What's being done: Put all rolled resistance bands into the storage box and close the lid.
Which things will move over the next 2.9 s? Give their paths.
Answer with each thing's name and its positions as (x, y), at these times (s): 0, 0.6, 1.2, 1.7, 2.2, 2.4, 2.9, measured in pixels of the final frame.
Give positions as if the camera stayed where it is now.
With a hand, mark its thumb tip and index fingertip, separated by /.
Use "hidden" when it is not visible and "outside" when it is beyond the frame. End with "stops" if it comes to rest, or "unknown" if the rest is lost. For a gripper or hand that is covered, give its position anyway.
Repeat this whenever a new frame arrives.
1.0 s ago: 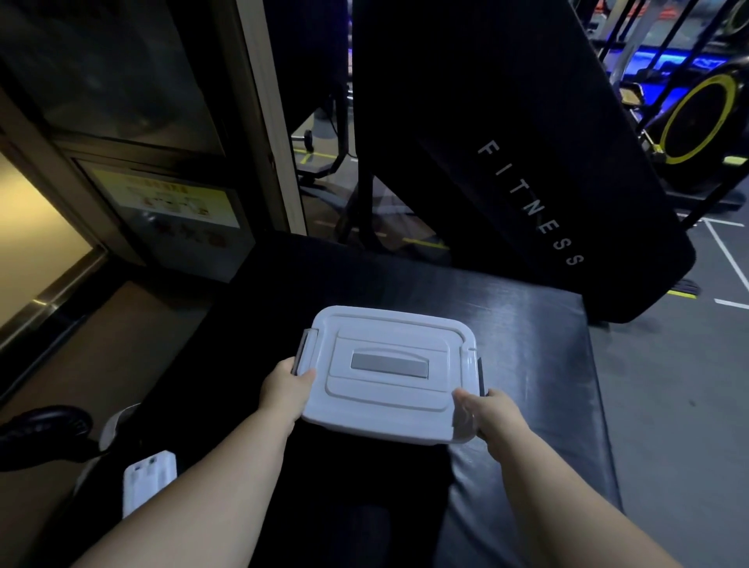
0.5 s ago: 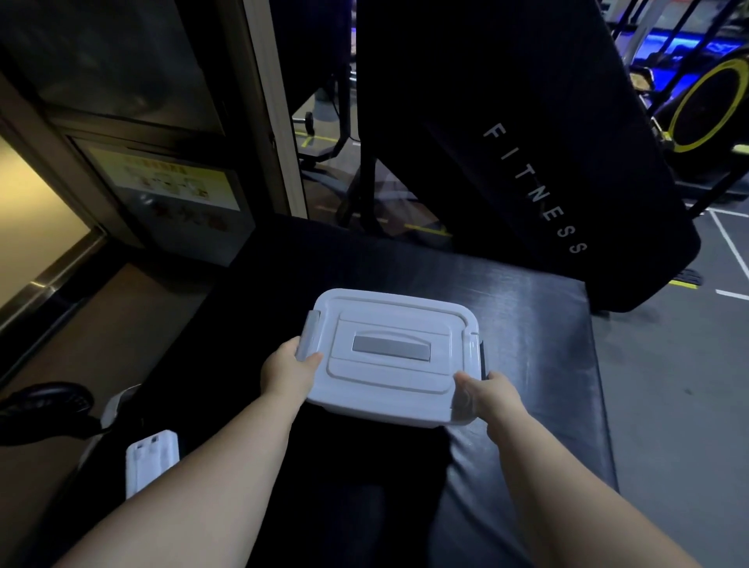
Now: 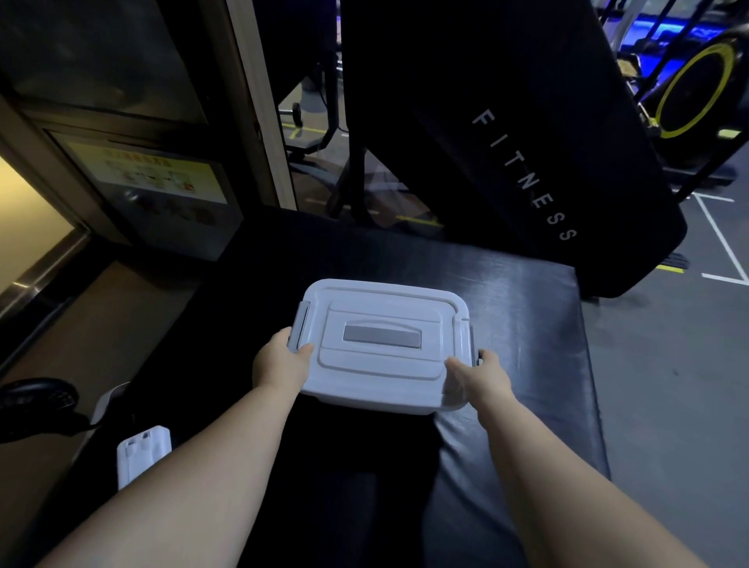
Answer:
white plastic storage box with lid: (383, 344) (384, 345) (385, 344) (420, 313) (437, 282) (442, 272) (446, 266)
left hand: (305, 343)/(296, 333) (307, 343)/(293, 331) (301, 351)/(304, 349) (344, 318)/(343, 308) (368, 283)/(368, 276) (375, 270)/(375, 264) (380, 261)/(382, 259)
right hand: (450, 360)/(468, 356) (452, 359)/(471, 354) (448, 374)/(459, 371) (481, 344)/(491, 336) (496, 307)/(503, 303) (498, 295)/(507, 291) (500, 290)/(508, 287)

